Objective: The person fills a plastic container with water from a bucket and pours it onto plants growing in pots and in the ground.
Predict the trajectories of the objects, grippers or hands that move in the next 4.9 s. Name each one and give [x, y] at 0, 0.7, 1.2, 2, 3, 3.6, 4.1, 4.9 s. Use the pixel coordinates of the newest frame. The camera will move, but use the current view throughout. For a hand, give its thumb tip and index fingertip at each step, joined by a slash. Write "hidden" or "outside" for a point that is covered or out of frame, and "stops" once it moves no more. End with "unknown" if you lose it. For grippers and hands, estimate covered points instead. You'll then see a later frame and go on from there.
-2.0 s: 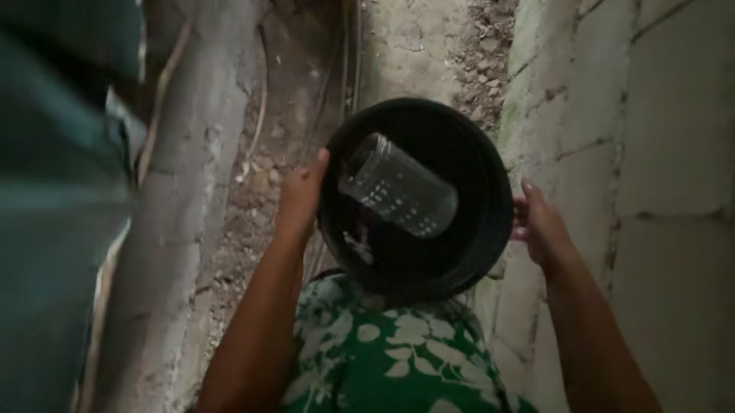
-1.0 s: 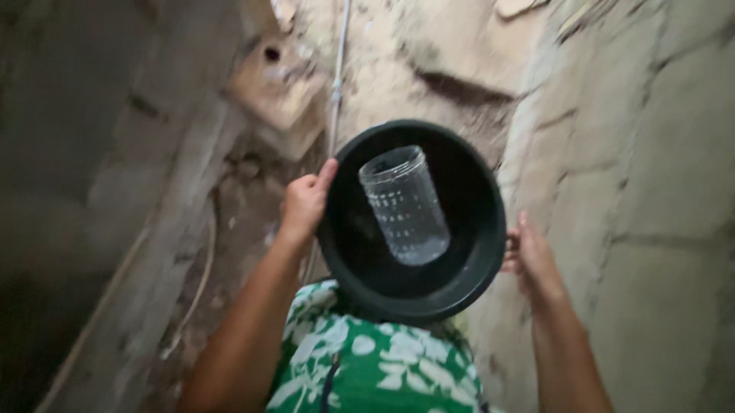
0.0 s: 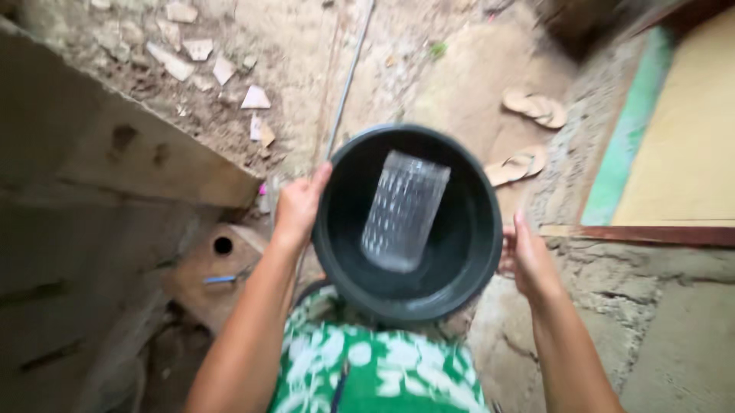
black plastic basin: [408, 224] [338, 8] outside outside outside outside outside outside
clear perforated plastic jar: [404, 211] outside outside outside outside outside stops
left hand: [324, 161]/[316, 195] outside outside outside outside outside outside outside
right hand: [520, 214]/[493, 236] outside/[414, 25] outside outside outside outside outside outside

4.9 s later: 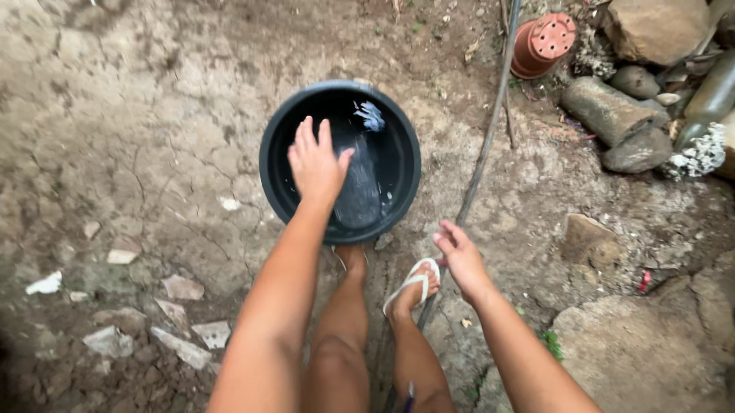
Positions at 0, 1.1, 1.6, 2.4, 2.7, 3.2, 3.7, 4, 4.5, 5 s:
black plastic basin: [341, 163] [346, 171] [432, 216] [584, 237] [579, 230] [562, 220] [576, 230] [588, 237] [587, 245] [591, 244]
clear perforated plastic jar: [357, 184] [339, 172] [428, 206] [594, 222] [593, 219] [580, 210] [595, 220] [606, 233] [608, 258] [628, 264]
left hand: [350, 155]/[319, 118] [276, 136]/[278, 139] [368, 178]/[369, 179] [536, 193]/[537, 193] [538, 176]/[536, 177] [508, 176]/[505, 169] [536, 184]/[531, 172] [572, 188]/[569, 173] [585, 194]/[595, 171] [598, 225]/[651, 198]
right hand: [438, 237]/[439, 222] [421, 192]/[409, 199] [497, 242]/[485, 251] [628, 266]/[610, 275] [618, 266]/[604, 272] [607, 265]/[599, 267] [609, 276]/[600, 276] [595, 292]/[586, 296] [575, 306]/[566, 306] [591, 300]/[612, 294]

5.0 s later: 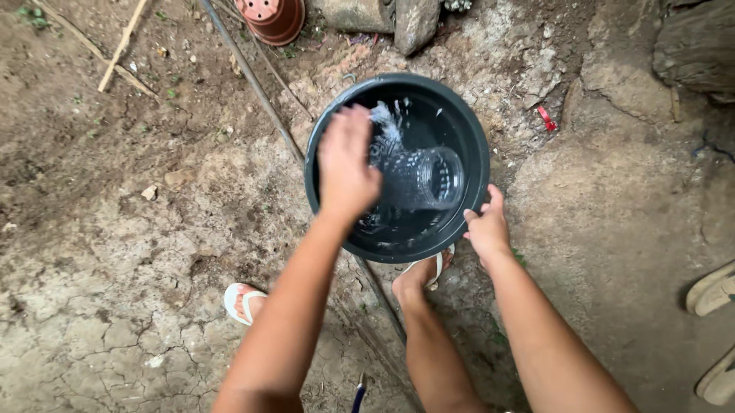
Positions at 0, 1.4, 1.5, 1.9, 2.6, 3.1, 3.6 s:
clear perforated plastic jar: [418, 179] [399, 189] [396, 185] [408, 184] hidden hidden hidden
left hand: [364, 164]/[360, 105] [390, 214]/[387, 211] [388, 214]/[383, 214] [393, 223]/[401, 214] unknown
right hand: [466, 213]/[489, 186] [471, 227]/[467, 197] [472, 229]/[469, 193] [492, 234]/[504, 183] unknown

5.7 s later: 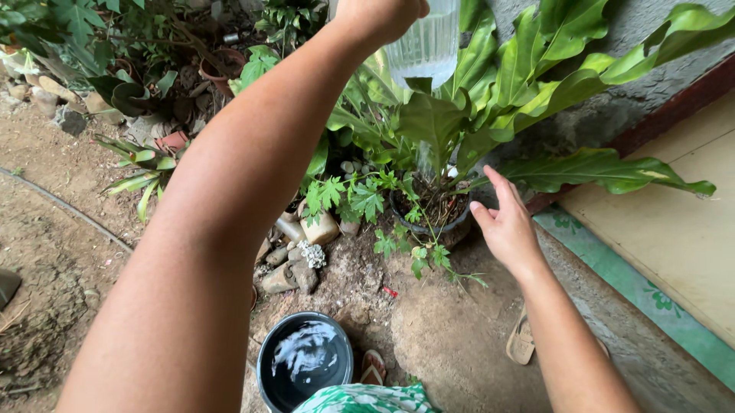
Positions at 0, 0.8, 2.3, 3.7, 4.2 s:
clear perforated plastic jar: [424, 39] [496, 18] [443, 18] [436, 32] [421, 45]
left hand: [424, 4]/[414, 1] [488, 4]/outside outside [435, 1]/outside [416, 17]/[402, 11]
right hand: [473, 203]/[486, 165] [499, 187]/[523, 142] [488, 189]/[510, 141] [478, 200]/[499, 153] [461, 202]/[479, 156]

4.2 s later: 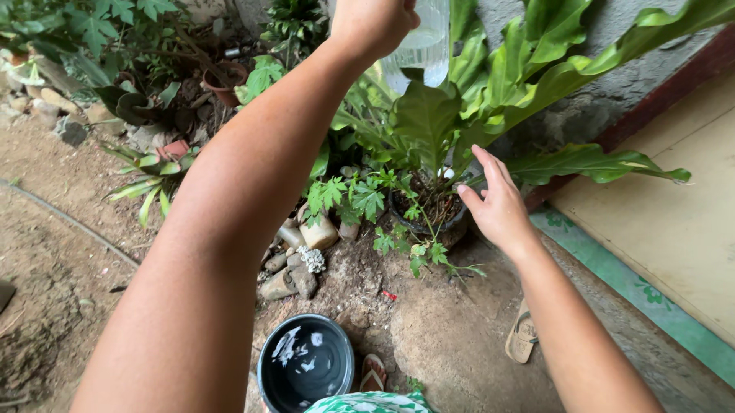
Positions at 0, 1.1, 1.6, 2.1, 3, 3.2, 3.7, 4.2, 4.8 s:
clear perforated plastic jar: [419, 46] hidden hidden [153, 61] outside outside outside outside outside
right hand: [458, 187]/[474, 145] [262, 203]/[279, 166] [238, 212]/[255, 176] [220, 156]/[235, 116] outside outside outside [317, 2]/outside outside

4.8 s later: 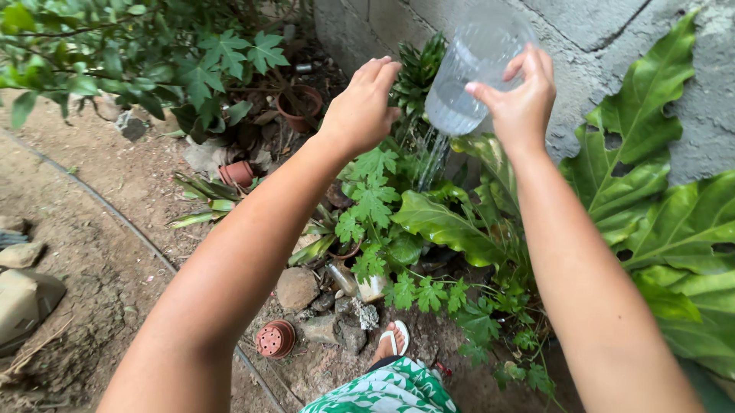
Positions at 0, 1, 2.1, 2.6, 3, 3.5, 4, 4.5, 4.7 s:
clear perforated plastic jar: [477, 69] outside [470, 23] [498, 64] [458, 78] [395, 89] [437, 115] [507, 119] [516, 116]
left hand: [395, 113]/[395, 65] [387, 109]/[380, 55] [388, 124]/[383, 74] [407, 144]/[404, 95] [381, 161]/[375, 117] [351, 168]/[340, 128] [372, 176]/[365, 135] [408, 181]/[407, 141] [409, 181]/[408, 141]
right hand: [471, 87]/[511, 80] [484, 11]/outside [478, 33]/[512, 12] [495, 74]/[532, 58] [455, 97]/[489, 80] [395, 107]/[427, 90] [437, 132]/[466, 113] [500, 138]/[538, 123] [510, 134]/[547, 123]

